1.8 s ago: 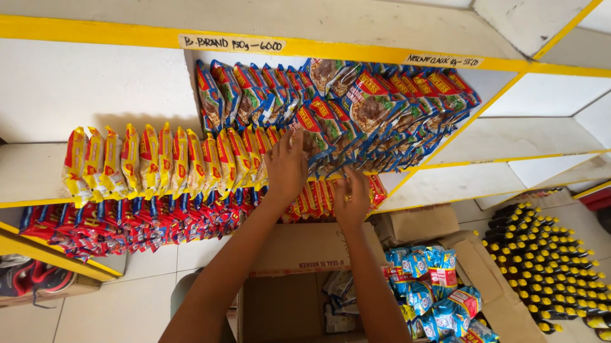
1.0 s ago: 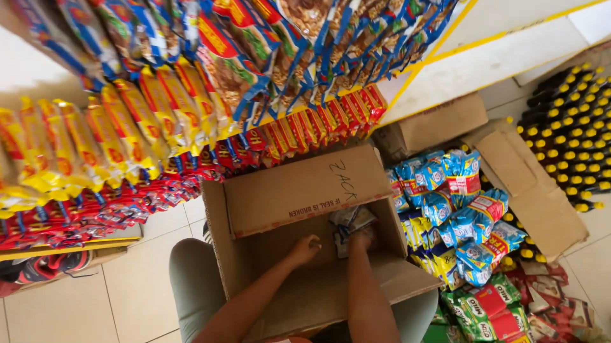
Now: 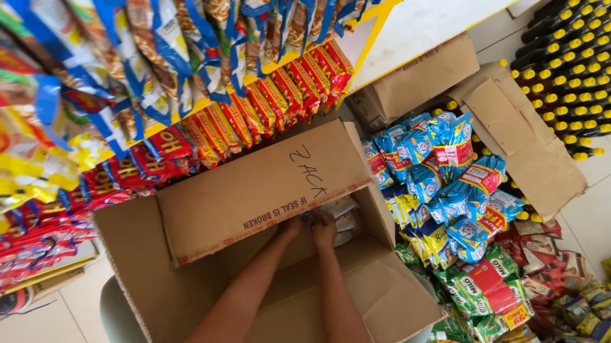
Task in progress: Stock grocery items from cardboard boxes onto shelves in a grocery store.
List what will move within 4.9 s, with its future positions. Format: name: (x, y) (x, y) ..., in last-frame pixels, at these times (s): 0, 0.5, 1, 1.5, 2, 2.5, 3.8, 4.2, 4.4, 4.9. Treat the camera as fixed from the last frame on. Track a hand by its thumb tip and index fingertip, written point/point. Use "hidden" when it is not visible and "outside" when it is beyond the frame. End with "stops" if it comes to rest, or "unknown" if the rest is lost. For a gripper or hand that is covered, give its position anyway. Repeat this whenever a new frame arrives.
blue instant noodle packet: (315, 218) (296, 233) (257, 276) outside outside hidden hidden hidden hidden hidden
blue instant noodle packet: (339, 206) (339, 206) (339, 206) (339, 206) (339, 206) (339, 206) (339, 206) (330, 195) (330, 193) (319, 200)
left hand: (315, 219)/(310, 204) (290, 234)/(290, 222) (257, 255)/(254, 225) outside outside outside (308, 223)/(306, 213) (324, 217)/(315, 195) (329, 215)/(319, 192) (314, 205)/(307, 194)
right hand: (317, 217)/(315, 210) (323, 214)/(322, 204) (294, 238)/(294, 229) (199, 127)/(208, 101) outside outside (349, 198)/(352, 192) (342, 198)/(352, 185) (340, 198)/(350, 184) (336, 195)/(334, 185)

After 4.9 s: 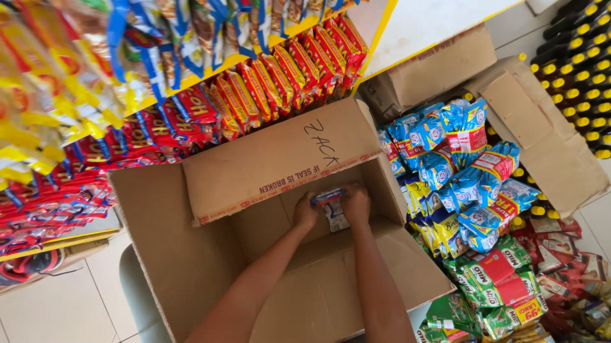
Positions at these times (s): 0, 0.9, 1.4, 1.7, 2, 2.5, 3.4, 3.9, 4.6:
blue instant noodle packet: (327, 197) (260, 219) outside outside outside outside outside outside outside
left hand: (323, 205)/(316, 195) (244, 215)/(233, 200) outside outside outside outside outside outside outside
right hand: (344, 195)/(343, 186) (288, 206)/(297, 188) outside outside outside (91, 1)/(121, 24) outside/(104, 8) (171, 49)/(186, 48) (290, 136)/(288, 137)

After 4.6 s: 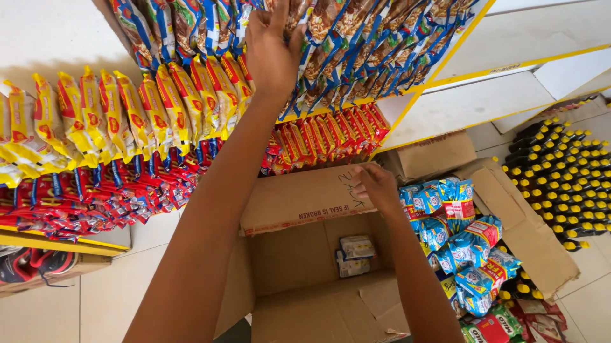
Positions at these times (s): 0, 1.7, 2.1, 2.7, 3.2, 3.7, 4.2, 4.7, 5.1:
blue instant noodle packet: (298, 13) hidden hidden hidden hidden outside stops
blue instant noodle packet: (356, 247) (356, 247) (357, 248) (349, 262) (330, 251) (316, 232) (277, 154) outside outside
left hand: (303, 28)/outside (331, 133)/(315, 102) (347, 270)/(345, 261) (347, 291)/(342, 269) (329, 267)/(325, 255) (315, 242)/(309, 226) (263, 174)/(252, 160) outside outside
right hand: (359, 169)/(355, 171) (341, 137)/(340, 131) (377, 257)/(368, 252) (359, 271)/(362, 259) (334, 260)/(334, 259) (328, 223)/(327, 220) (309, 143)/(304, 146) outside outside

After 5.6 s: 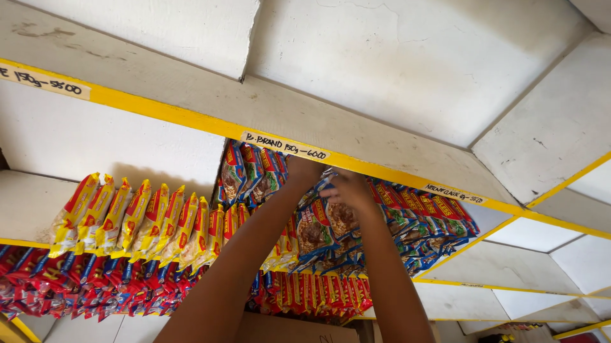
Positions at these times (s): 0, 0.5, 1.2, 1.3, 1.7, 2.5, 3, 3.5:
blue instant noodle packet: (325, 177) (333, 170) hidden hidden hidden hidden hidden (335, 165)
left hand: (325, 160)/(318, 153) (325, 168)/(326, 161) outside outside outside outside outside outside
right hand: (331, 178)/(330, 166) (362, 219)/(356, 203) outside outside outside outside outside outside

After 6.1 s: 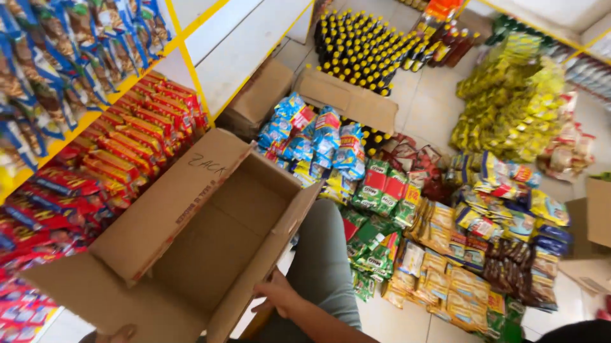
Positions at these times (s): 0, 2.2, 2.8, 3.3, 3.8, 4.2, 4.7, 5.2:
open cardboard box marked ZACK: (196, 243) hidden (420, 151) (420, 151) (420, 151) (420, 151) hidden hidden
cardboard box of yellow noodle packets: hidden (221, 277) (221, 277) (213, 272) (206, 263) (209, 259) (210, 270) (210, 272)

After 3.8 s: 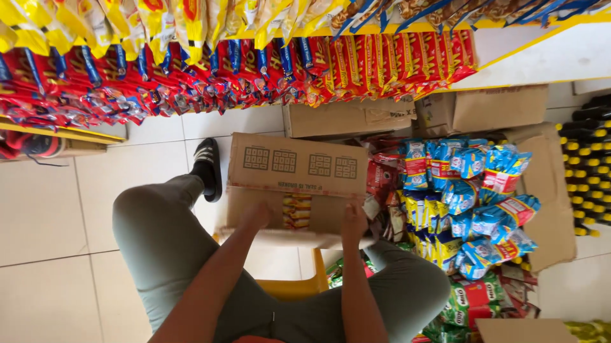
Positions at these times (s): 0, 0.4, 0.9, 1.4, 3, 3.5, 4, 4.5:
cardboard box of yellow noodle packets: (297, 193) (298, 188) (292, 201) (293, 205) outside outside outside outside
left hand: (274, 209)/(266, 207) (251, 211)/(235, 195) (250, 192)/(252, 172) (263, 186)/(269, 167) unknown
right hand: (349, 206)/(352, 202) (349, 219)/(363, 219) (314, 266)/(314, 250) (311, 266)/(311, 267) unknown

